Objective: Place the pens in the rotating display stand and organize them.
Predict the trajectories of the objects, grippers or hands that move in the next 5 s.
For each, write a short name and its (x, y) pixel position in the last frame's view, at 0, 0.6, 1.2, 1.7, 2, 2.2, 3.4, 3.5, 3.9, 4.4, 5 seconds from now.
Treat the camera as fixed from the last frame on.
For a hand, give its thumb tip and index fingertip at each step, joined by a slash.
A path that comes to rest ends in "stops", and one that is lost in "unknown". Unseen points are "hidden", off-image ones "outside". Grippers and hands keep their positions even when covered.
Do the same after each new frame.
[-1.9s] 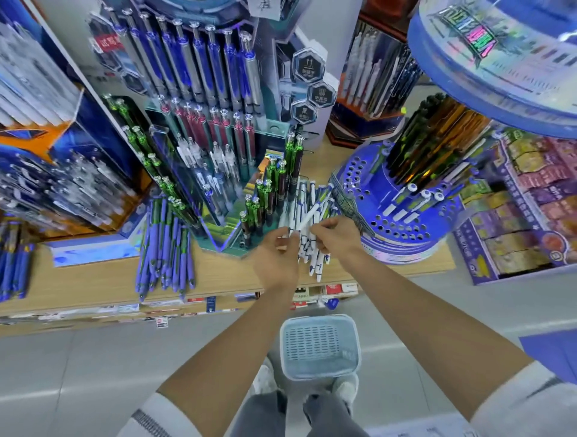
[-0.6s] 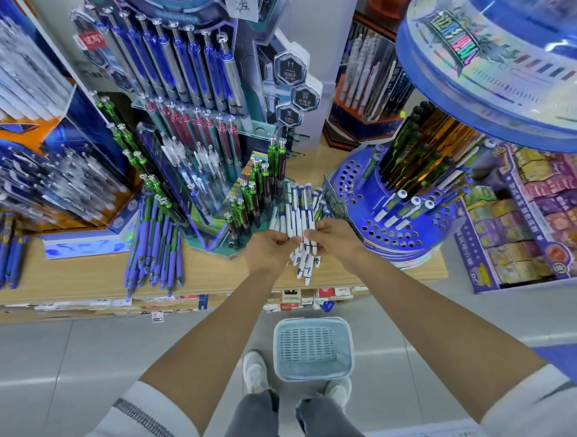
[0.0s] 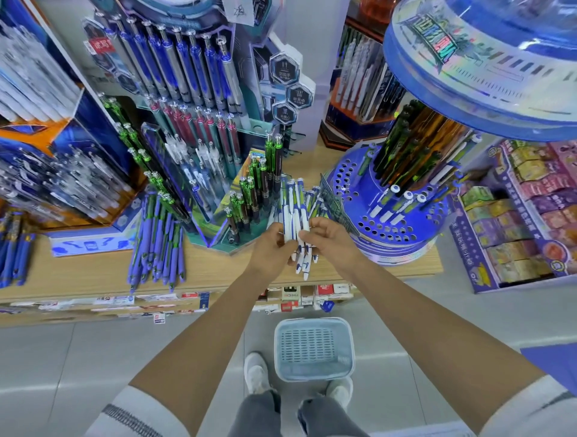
bunch of white pens with green and blue grips: (294, 214) (311, 224) (373, 222) (373, 209) (371, 210) (368, 213) (366, 221) (367, 220) (373, 212) (371, 209) (367, 216)
white pen with green and blue grip: hidden (324, 234) (451, 208) (439, 195) (437, 195) (436, 200) hidden hidden hidden hidden hidden
white pen with green and blue grip: hidden hidden hidden hidden hidden hidden hidden (379, 231) (436, 230) (434, 220) (425, 214)
left hand: (294, 241)/(289, 238) (317, 242)/(300, 255) (361, 242)/(362, 251) (356, 223)/(361, 225) (357, 224)/(367, 217) (354, 227)/(364, 223) (352, 229)/(354, 229) (355, 229)/(361, 231) (358, 222)/(358, 228) (358, 218)/(361, 223) (363, 225)/(361, 230)
right hand: (300, 233)/(304, 226) (313, 255)/(320, 244) (418, 237)/(432, 227) (416, 216)/(425, 210) (413, 215)/(429, 208) (415, 215)/(427, 211) (413, 239)/(409, 232) (388, 242)/(384, 239) (436, 231)/(438, 234) (431, 222)/(435, 230) (389, 224)/(383, 228)

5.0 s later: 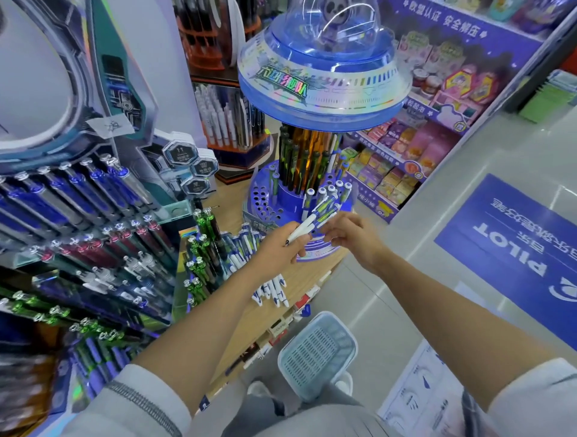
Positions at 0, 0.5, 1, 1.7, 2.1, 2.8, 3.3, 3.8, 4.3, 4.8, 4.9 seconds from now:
white pen with green and blue grip: (320, 222) (376, 195) (352, 203) (349, 203) hidden hidden hidden hidden hidden hidden hidden
white pen with green and blue grip: hidden hidden hidden hidden (337, 213) (344, 206) (349, 203) hidden hidden hidden hidden
left hand: (308, 233)/(310, 239) (303, 230)/(309, 229) (302, 228)/(309, 227) (305, 230)/(313, 228) (314, 236)/(314, 221) (308, 244)/(310, 229) (293, 243)/(301, 233) (248, 297)/(242, 304) (243, 276)/(247, 292) (247, 279)/(250, 291) (249, 273)/(253, 288)
right hand: (326, 221)/(323, 226) (381, 188)/(383, 191) (350, 199)/(353, 197) (349, 202)/(355, 209) (348, 205)/(348, 208) (342, 207)/(351, 205) (336, 213)/(338, 234) (271, 268)/(281, 273) (254, 271)/(266, 266) stops

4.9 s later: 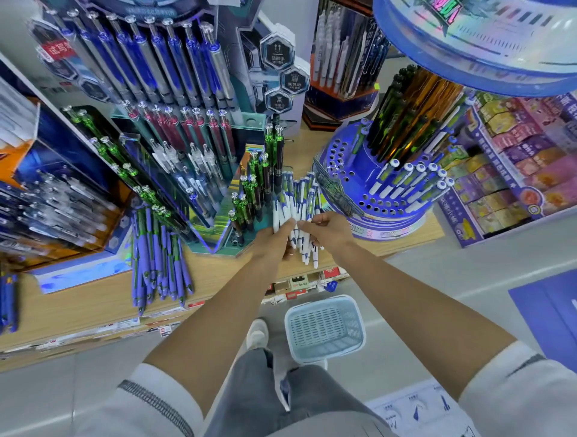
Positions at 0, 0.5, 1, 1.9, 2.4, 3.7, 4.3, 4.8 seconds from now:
bunch of white pens with green and blue grips: (295, 214) (293, 220) (289, 228) (332, 229) (356, 185) (364, 179) stops
white pen with green and blue grip: hidden (308, 227) (319, 219) (378, 224) (441, 193) (446, 179) stops
left hand: (292, 219)/(290, 235) (290, 232)/(287, 235) (296, 245)/(299, 249) (329, 247)/(329, 251) (344, 203)/(343, 214) (353, 198)/(360, 204) (351, 197)/(354, 206) (348, 200)/(355, 205)
right hand: (297, 221)/(311, 223) (302, 223)/(311, 225) (312, 219)/(320, 225) (377, 220)/(389, 227) (430, 190)/(442, 201) (438, 175)/(445, 181) (437, 182)/(441, 189) (427, 184)/(425, 197)

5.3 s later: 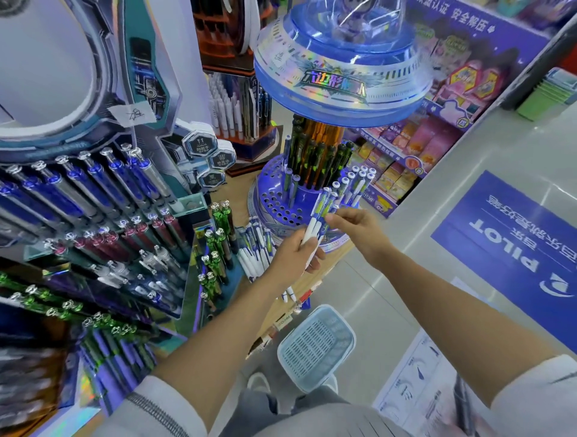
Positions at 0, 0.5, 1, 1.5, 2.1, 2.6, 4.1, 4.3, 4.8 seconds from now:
bunch of white pens with green and blue grips: (318, 219) (317, 209) (316, 209) (314, 209) (328, 212) (324, 210) (320, 211) (322, 212) hidden
white pen with green and blue grip: (323, 231) (375, 188) (366, 185) (356, 191) hidden hidden hidden hidden hidden
white pen with green and blue grip: hidden hidden hidden hidden (333, 213) (378, 187) (361, 194) (359, 193) hidden
left hand: (314, 238)/(320, 237) (312, 230)/(321, 230) (311, 229)/(320, 229) (310, 229)/(318, 229) (324, 230)/(333, 231) (320, 226)/(332, 225) (315, 231)/(325, 228) (316, 233)/(327, 229) (324, 228)/(316, 209)
right hand: (325, 216)/(326, 226) (373, 182)/(373, 187) (366, 178)/(367, 181) (357, 186)/(362, 186) (338, 206)/(337, 212) (375, 186)/(379, 192) (360, 197)/(365, 195) (360, 199)/(364, 205) (375, 195)/(374, 201)

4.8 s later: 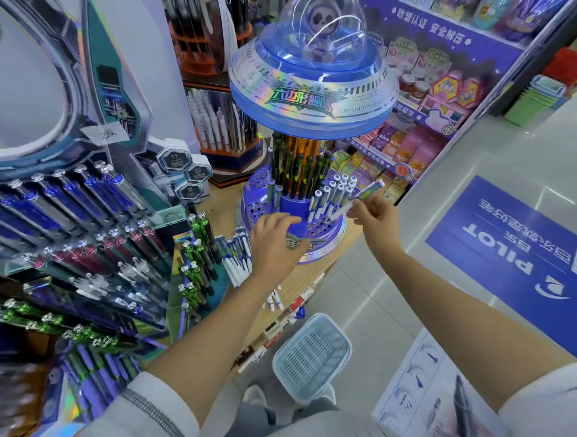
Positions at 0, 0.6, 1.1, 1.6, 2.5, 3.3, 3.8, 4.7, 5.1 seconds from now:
white pen with green and blue grip: (357, 200) (343, 195) (344, 200) (342, 198) hidden hidden hidden hidden hidden
bunch of white pens with green and blue grips: hidden hidden hidden (235, 259) (249, 261) (249, 266) (250, 269) (261, 281) (299, 318)
white pen with green and blue grip: hidden hidden hidden hidden hidden hidden (261, 263) (271, 259) (282, 267)
left hand: (306, 235)/(299, 218) (299, 249)/(286, 224) (300, 250)/(290, 226) (293, 250)/(288, 225) (243, 267)/(236, 285) (245, 279)/(249, 290) (239, 276)/(247, 290) (268, 294)/(273, 304) (309, 319)/(306, 320)
right hand: (355, 202)/(355, 208) (338, 198)/(340, 200) (338, 205)/(340, 210) (328, 208)/(338, 221) (245, 272)/(266, 275) (262, 265)/(261, 264) (261, 266)/(262, 266) (265, 269)/(273, 265) (279, 280)/(277, 286)

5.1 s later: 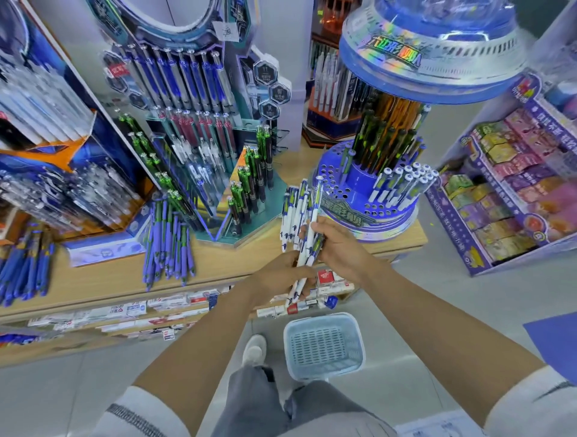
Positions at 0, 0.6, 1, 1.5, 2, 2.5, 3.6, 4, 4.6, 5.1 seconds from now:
bunch of white pens with green and blue grips: (307, 261) (316, 206) (335, 190) (336, 184) (335, 186) (339, 191) (335, 179) (344, 187) (341, 188) (346, 189)
white pen with green and blue grip: (315, 213) (364, 193) (435, 198) (410, 197) (404, 190) hidden hidden hidden hidden hidden
white pen with green and blue grip: hidden hidden hidden hidden hidden (336, 222) (389, 191) hidden hidden hidden
white pen with green and blue grip: hidden hidden hidden hidden hidden hidden hidden (361, 199) (405, 199) (394, 188)
left hand: (316, 271)/(314, 270) (319, 227)/(307, 236) (335, 210)/(329, 217) (336, 205)/(334, 213) (336, 209)/(334, 213) (341, 213)/(347, 223) (336, 203)/(334, 207) (340, 207)/(348, 210) (335, 208)/(341, 212) (340, 209)/(346, 216)
right hand: (309, 226)/(304, 228) (358, 200)/(363, 201) (415, 200)/(416, 208) (400, 207)/(402, 211) (390, 196)/(387, 210) (364, 206)/(364, 210) (391, 182)/(392, 202) (364, 194)/(367, 208) (405, 193)/(416, 199) (383, 189)/(376, 205)

